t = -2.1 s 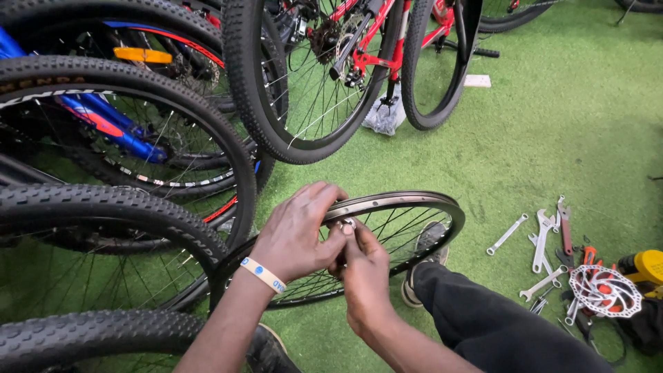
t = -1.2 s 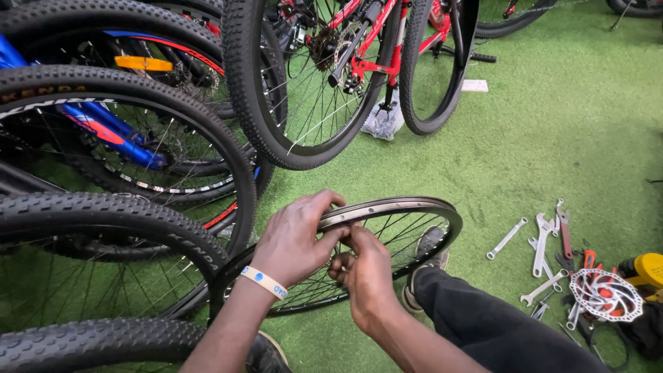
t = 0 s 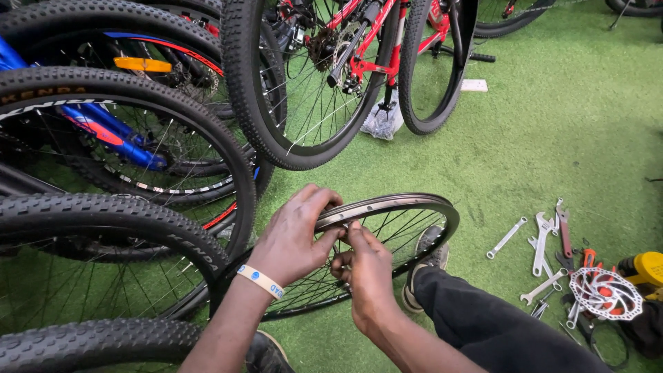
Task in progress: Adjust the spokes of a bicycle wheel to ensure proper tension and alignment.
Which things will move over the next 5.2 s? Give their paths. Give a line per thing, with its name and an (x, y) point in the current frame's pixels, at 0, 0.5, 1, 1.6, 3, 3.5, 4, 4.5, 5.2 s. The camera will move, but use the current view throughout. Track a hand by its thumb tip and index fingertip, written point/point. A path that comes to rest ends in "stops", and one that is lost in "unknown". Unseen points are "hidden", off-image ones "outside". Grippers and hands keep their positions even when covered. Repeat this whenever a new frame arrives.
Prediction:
small silver spoke wrench: (345, 229) (342, 233) (350, 231) (351, 244) (356, 213) (341, 223) stops
left hand: (338, 230)/(339, 210) (329, 238)/(338, 211) (349, 230)/(334, 211) (356, 222)/(338, 212) (344, 218)/(335, 198) (337, 221)/(335, 202) (338, 207)/(336, 209) stops
right hand: (351, 225)/(339, 233) (339, 233)/(327, 229) (348, 243)/(352, 221) (341, 242)/(347, 223) (350, 221)/(362, 204) (337, 237)/(352, 210) (345, 233)/(336, 215) (340, 233)/(343, 210) (345, 222)/(339, 216)

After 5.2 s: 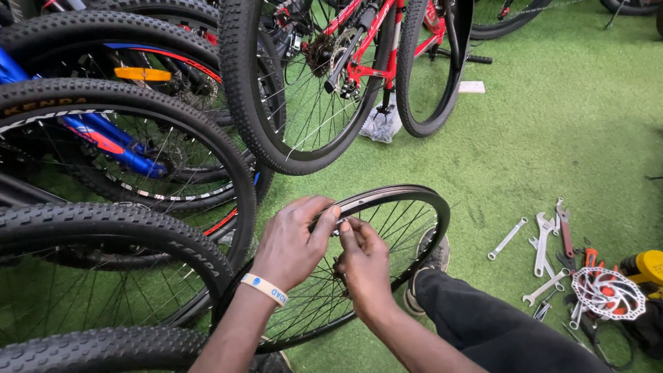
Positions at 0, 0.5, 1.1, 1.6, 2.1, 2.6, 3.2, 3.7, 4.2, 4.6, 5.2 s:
left hand: (335, 210)/(333, 206) (332, 211)/(329, 219) (334, 212)/(331, 219) (337, 217)/(332, 212) (335, 214)/(333, 217) (337, 215)/(333, 206) (338, 216)/(336, 215) (339, 215)/(335, 210) (337, 216)/(337, 213) (334, 216)/(339, 208) (332, 212)/(328, 209)
right hand: (343, 226)/(337, 220) (331, 242)/(336, 215) (343, 230)/(337, 220) (343, 230)/(337, 221) (337, 228)/(336, 217) (339, 232)/(335, 218) (328, 235)/(339, 213) (338, 233)/(330, 218) (344, 227)/(320, 220) (342, 224)/(316, 219) (327, 239)/(326, 217)

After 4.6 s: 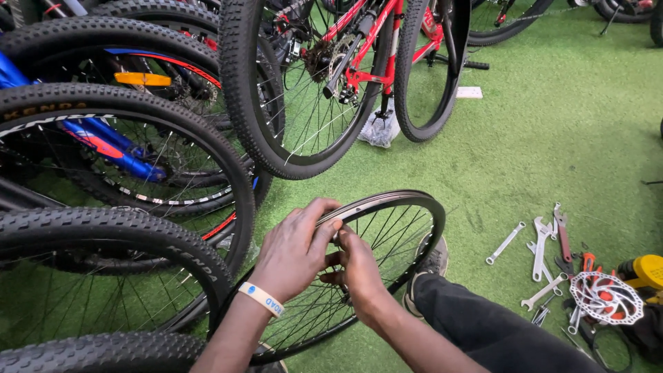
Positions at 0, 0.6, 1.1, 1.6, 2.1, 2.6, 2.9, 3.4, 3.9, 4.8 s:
small silver spoke wrench: (337, 236) (332, 235) (337, 228) (338, 235) (341, 233) (344, 232) (340, 238) (341, 237) (342, 237) (357, 231)
left hand: (334, 220)/(338, 211) (331, 216)/(328, 212) (336, 215)/(333, 209) (335, 219)/(330, 217) (339, 218)/(334, 213) (341, 221)/(337, 215) (339, 223)/(336, 219) (342, 220)/(333, 220) (338, 218)/(330, 219) (340, 232)/(331, 219)
right hand: (341, 227)/(316, 222) (327, 242)/(325, 220) (337, 231)/(329, 221) (331, 239)/(327, 222) (338, 233)/(331, 220) (345, 231)/(328, 228) (345, 228)/(321, 226) (336, 237)/(321, 230) (342, 235)/(338, 234) (367, 232)/(363, 223)

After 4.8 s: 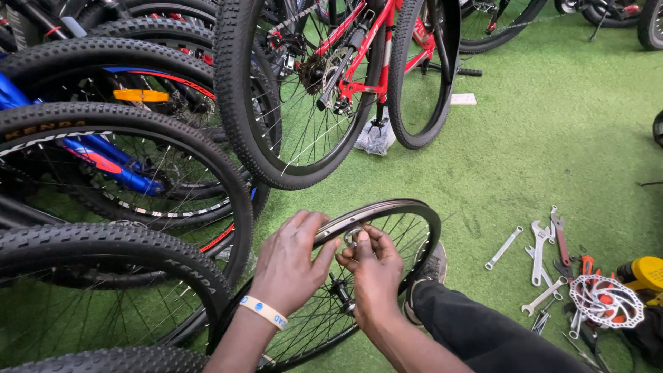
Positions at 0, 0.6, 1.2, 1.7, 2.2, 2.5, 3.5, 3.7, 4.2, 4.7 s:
black bicycle wheel without tire: (324, 288) (330, 289) (327, 272) (323, 280) stops
small silver spoke wrench: (352, 237) (360, 239) (338, 226) (327, 236) (327, 236) (331, 234) (332, 239) (330, 239) (331, 236) (330, 242)
left hand: (335, 238)/(326, 226) (343, 241)/(344, 227) (330, 237)/(325, 215) (330, 238)/(314, 232) (316, 240)/(317, 225) (319, 245)/(316, 224) (316, 248)/(324, 221) (317, 246)/(324, 220) (326, 238)/(316, 220) (324, 237)/(311, 224)
right hand: (362, 238)/(358, 229) (366, 235)/(366, 232) (342, 233)/(348, 216) (327, 257)/(336, 224) (326, 248)/(331, 226) (329, 240)/(321, 230) (327, 262)/(343, 225) (331, 249)/(339, 224) (336, 247)/(327, 232) (327, 263)/(337, 229)

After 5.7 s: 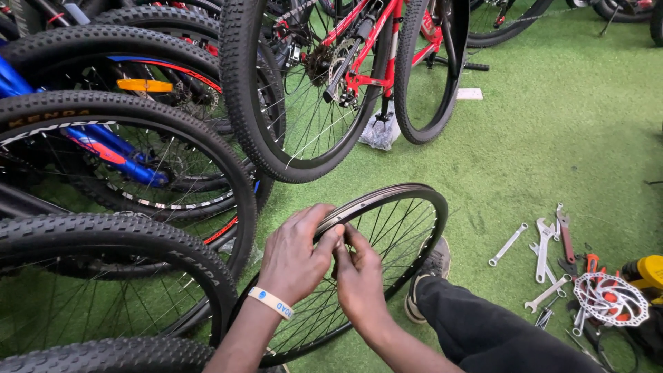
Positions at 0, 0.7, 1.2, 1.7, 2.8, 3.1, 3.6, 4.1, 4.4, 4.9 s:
left hand: (336, 227)/(333, 209) (334, 239)/(336, 211) (338, 231)/(327, 213) (330, 243)/(336, 216) (335, 234)/(331, 215) (332, 235)/(332, 216) (335, 238)/(335, 214) (336, 245)/(336, 212) (331, 235)/(330, 213) (331, 238)/(335, 213)
right hand: (336, 243)/(343, 222) (352, 232)/(340, 226) (349, 226)/(326, 246) (342, 238)/(324, 232) (342, 237)/(342, 223) (339, 242)/(346, 223) (346, 244)/(342, 224) (348, 232)/(332, 247) (341, 232)/(323, 238) (336, 245)/(347, 221)

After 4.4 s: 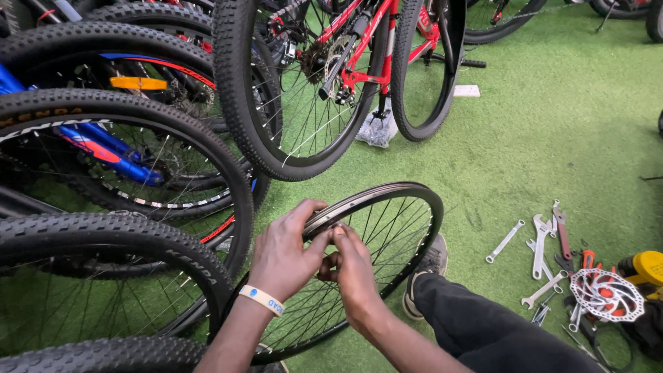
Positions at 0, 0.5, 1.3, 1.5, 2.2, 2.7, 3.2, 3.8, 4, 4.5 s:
left hand: (326, 233)/(325, 210) (326, 236)/(329, 211) (335, 241)/(329, 214) (332, 239)/(326, 209) (334, 244)/(335, 214) (333, 240)/(334, 210) (332, 240)/(333, 216) (326, 241)/(330, 215) (330, 237)/(323, 214) (322, 248)/(333, 216)
right hand: (336, 230)/(318, 236) (331, 242)/(342, 219) (345, 233)/(327, 245) (344, 233)/(336, 224) (351, 228)/(338, 228) (346, 232)/(345, 221) (356, 225)/(332, 235) (342, 228)/(321, 238) (343, 230)/(324, 229) (334, 237)/(334, 222)

